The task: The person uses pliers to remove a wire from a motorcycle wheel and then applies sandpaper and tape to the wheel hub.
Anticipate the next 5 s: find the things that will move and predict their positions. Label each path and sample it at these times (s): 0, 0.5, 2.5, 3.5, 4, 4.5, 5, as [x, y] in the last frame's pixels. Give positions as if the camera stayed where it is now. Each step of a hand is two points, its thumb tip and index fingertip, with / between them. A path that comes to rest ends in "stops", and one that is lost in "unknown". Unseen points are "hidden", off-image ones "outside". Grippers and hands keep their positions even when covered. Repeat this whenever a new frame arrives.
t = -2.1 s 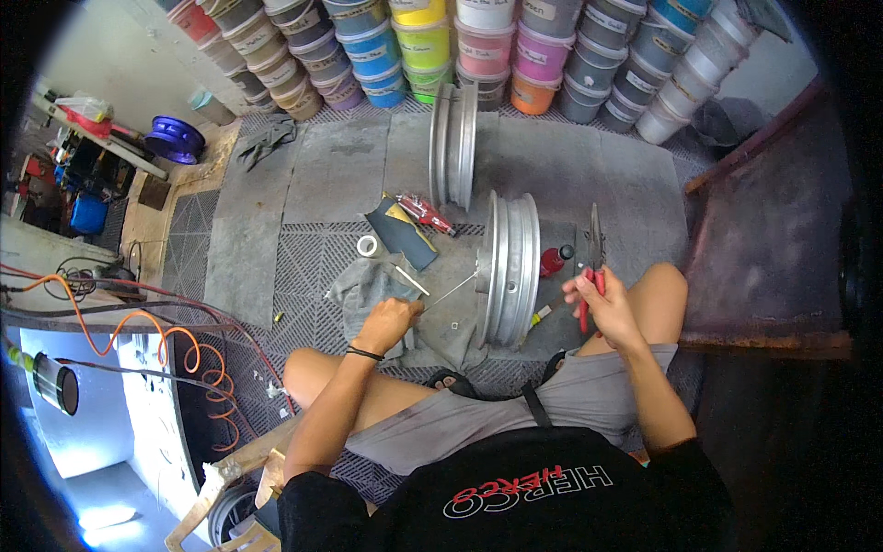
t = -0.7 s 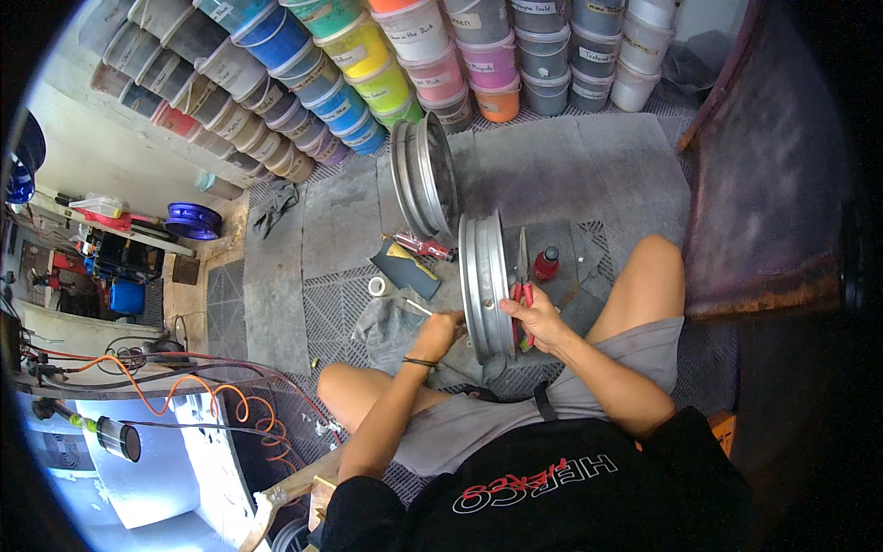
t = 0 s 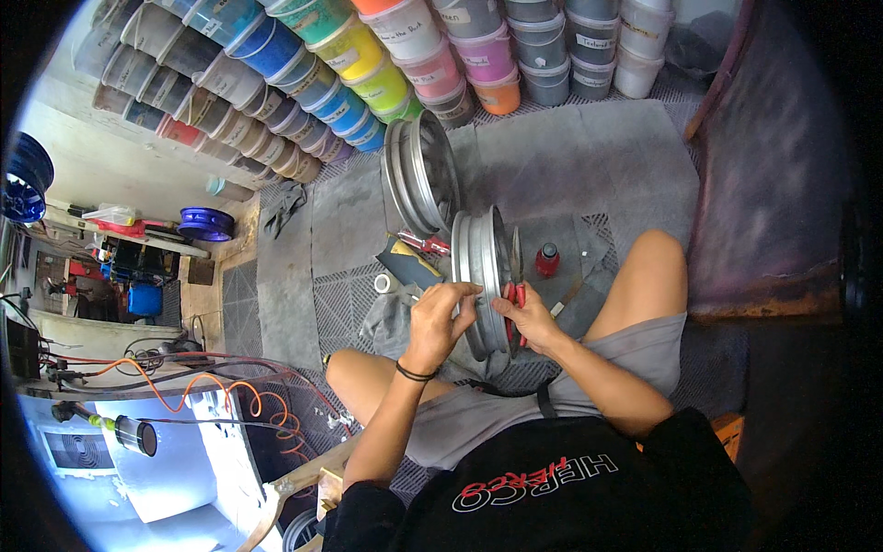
red-handled pliers: [517, 282] [520, 280] [510, 198] [501, 199] [501, 197] [502, 203] [516, 243]
thin metal wire: [481, 295] [462, 305] [462, 229] [454, 233] [451, 235] [444, 234] [447, 269]
left hand: [468, 301]/[471, 295] [438, 305]/[434, 303] [461, 253]/[464, 244] [458, 249]/[462, 243] unknown
right hand: [493, 300]/[508, 303] [494, 295]/[505, 292] [533, 222]/[531, 206] [514, 220]/[522, 212] [526, 219]/[524, 210] [515, 207]/[507, 190] [516, 280]/[531, 263]

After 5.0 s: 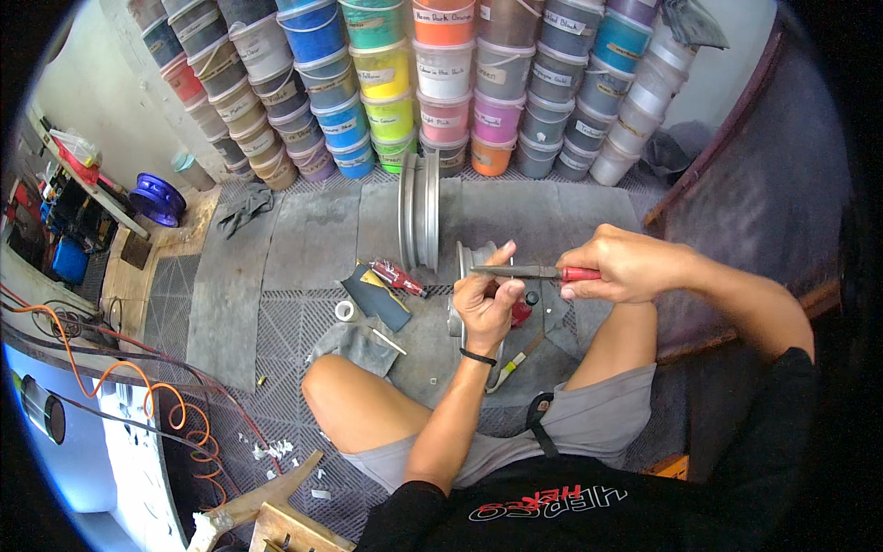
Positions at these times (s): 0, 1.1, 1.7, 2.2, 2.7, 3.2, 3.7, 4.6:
red-handled pliers: [545, 273] [568, 256] [542, 264] stops
silver motorcycle wheel: [476, 310] [476, 310] [478, 307] [466, 315] [528, 323] [589, 372] [637, 229] [602, 218]
thin metal wire: [497, 282] [462, 300] [504, 303] [537, 314] [503, 322] [585, 214] [646, 109] [612, 157]
left hand: [518, 280]/[504, 244] [398, 262]/[390, 248] [458, 291]/[463, 274] [518, 314]/[526, 305] [687, 242]/[692, 217] [628, 103]/[617, 77] [416, 239]/[393, 227] [352, 289]/[339, 286]
right hand: [568, 295]/[577, 283] [563, 252]/[566, 261] [484, 299]/[482, 309] [468, 310]/[466, 324] [555, 325]/[538, 335] [643, 352]/[631, 357] [672, 180]/[659, 199] [632, 174]/[630, 184]

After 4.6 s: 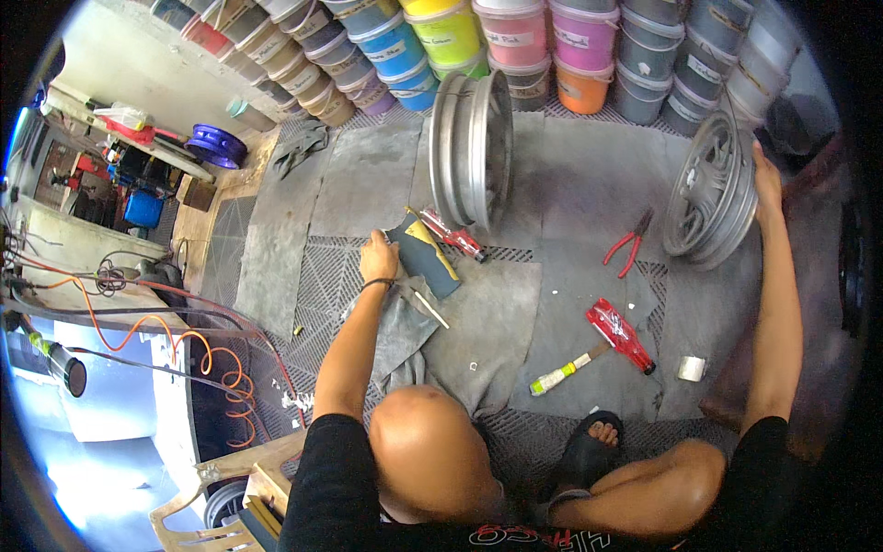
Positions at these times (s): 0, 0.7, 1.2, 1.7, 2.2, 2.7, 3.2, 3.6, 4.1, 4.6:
gray sandpaper sheet with yellow back: [425, 255] [403, 278] [495, 306] [510, 322] [519, 359] [507, 373] [506, 391] [505, 380] [506, 375] [504, 370]
left hand: [398, 243]/[383, 239] [357, 269]/[345, 255] [424, 310]/[400, 269] [499, 318]/[486, 300] [533, 318]/[521, 285] [526, 320]/[521, 313] [517, 321]/[514, 320] [515, 334]/[511, 329] [515, 329]/[507, 323] [510, 319]/[503, 311]
right hand: [756, 141]/[751, 154] [590, 269]/[600, 241] [557, 300]/[557, 291] [551, 286]/[564, 245] [552, 306]/[551, 307] [539, 327]/[541, 327] [533, 336]/[536, 329] [534, 340]/[536, 321] [530, 335]/[534, 321] [529, 339]/[541, 330]

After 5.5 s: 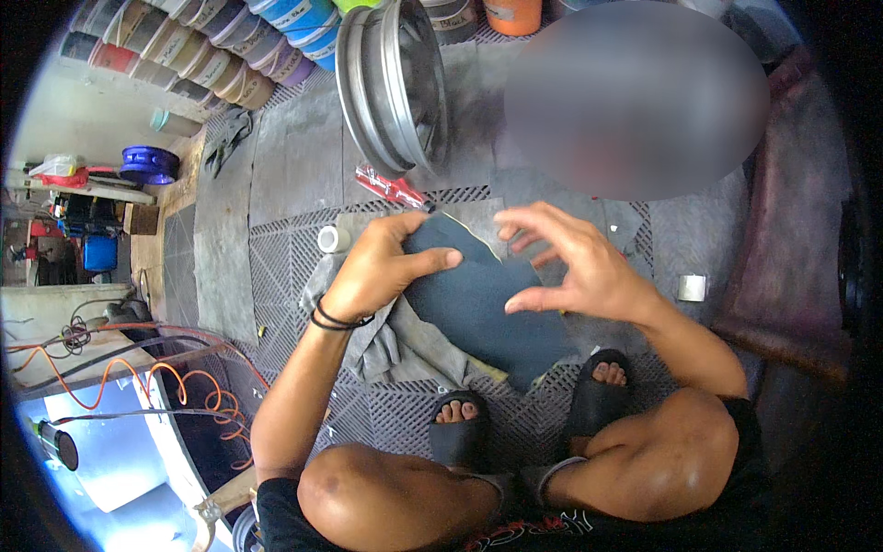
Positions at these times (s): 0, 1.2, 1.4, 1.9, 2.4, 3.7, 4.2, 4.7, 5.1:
gray sandpaper sheet with yellow back: [483, 301] [463, 318] [477, 325] [496, 347] [495, 331] [494, 167] stops
small piece of sandpaper: hidden hidden hidden hidden [444, 254] [500, 258] [500, 255] [495, 240] [497, 228]
left hand: [459, 261]/[450, 249] [471, 282]/[474, 291] [470, 290]/[472, 295] [478, 304]/[472, 299] [441, 237]/[440, 235] [479, 258]/[493, 244] [478, 262]/[494, 241] [484, 249]/[482, 226] [477, 236]/[458, 206]
right hand: [514, 287]/[515, 261] [514, 323]/[517, 313] [511, 314]/[515, 308] [485, 325]/[489, 306] [490, 318]/[489, 279] [505, 237]/[492, 243] [508, 238]/[497, 237] [509, 248]/[498, 232] [505, 232]/[499, 219]

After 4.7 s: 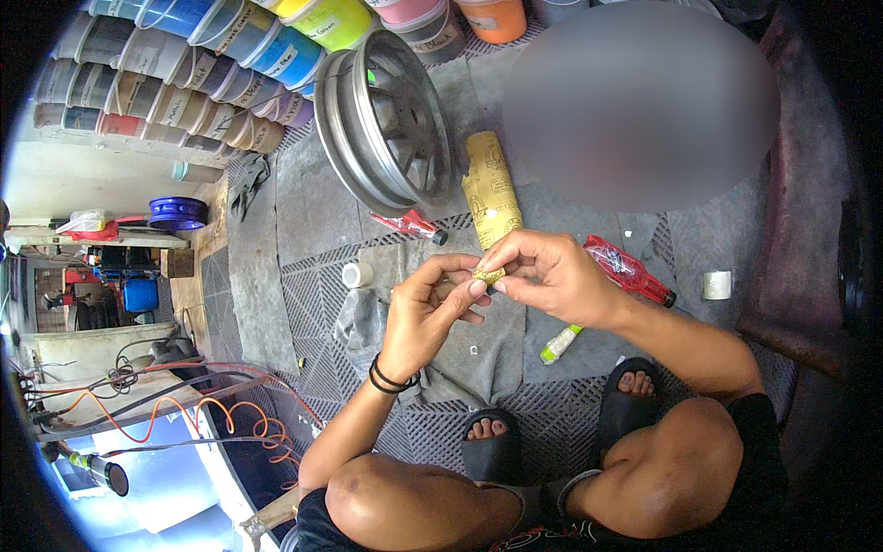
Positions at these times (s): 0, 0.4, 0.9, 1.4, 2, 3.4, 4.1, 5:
wider silver motorcycle wheel: [385, 123] [385, 123] [388, 119] [393, 129] [395, 131] [399, 135] [399, 135] [407, 129]
small piece of sandpaper: [488, 276] [490, 264] [456, 144] [408, 134] stops
left hand: [478, 286]/[477, 262] [472, 273]/[451, 245] [377, 130]/[306, 95] [374, 181]/[303, 128] [375, 187]/[300, 134] [370, 189]/[301, 137] [365, 187]/[302, 134] [372, 182]/[305, 132]
right hand: [501, 284]/[489, 269] [496, 268]/[489, 255] [455, 146]/[458, 137] [408, 137]/[415, 127] [409, 141]/[414, 130] [411, 137]/[408, 140] [413, 137]/[411, 140] [411, 136]/[410, 150]

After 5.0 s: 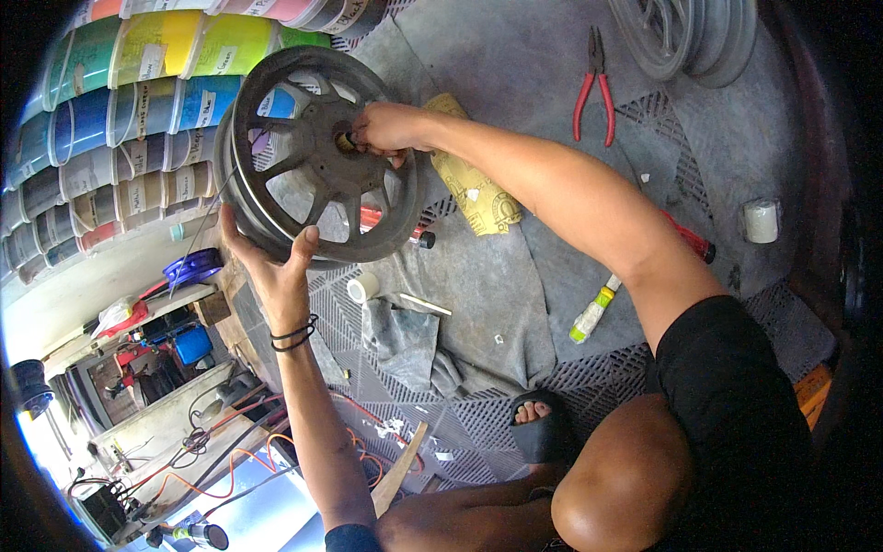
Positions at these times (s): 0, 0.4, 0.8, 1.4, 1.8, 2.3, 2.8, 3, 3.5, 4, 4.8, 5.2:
wider silver motorcycle wheel: [323, 156] [317, 159] [315, 161] [305, 171] [292, 168] stops
white tape roll: [362, 288] [362, 288] [362, 288] [362, 288] [360, 293] [418, 307] [486, 389] [490, 381] [467, 382] [467, 369] [482, 345] [495, 321]
left hand: [312, 231]/[228, 207] [311, 231]/[227, 206] [312, 230]/[227, 205] [290, 236]/[222, 218] [369, 301]/[353, 298] [386, 319]/[399, 309] [453, 417]/[440, 386] [473, 447]/[438, 433] [460, 442]/[432, 445] [445, 412]/[422, 408] [438, 341]/[428, 338] [457, 332]/[440, 322]
right hand: [350, 141]/[358, 154] [352, 133]/[362, 139] [351, 138]/[358, 142] [357, 144]/[365, 134] [463, 137]/[472, 147] [467, 306]/[455, 273] [541, 407]/[458, 328] [532, 391]/[464, 308] [502, 394]/[448, 314] [485, 363]/[446, 309] [479, 388]/[468, 328] [495, 371]/[503, 320]

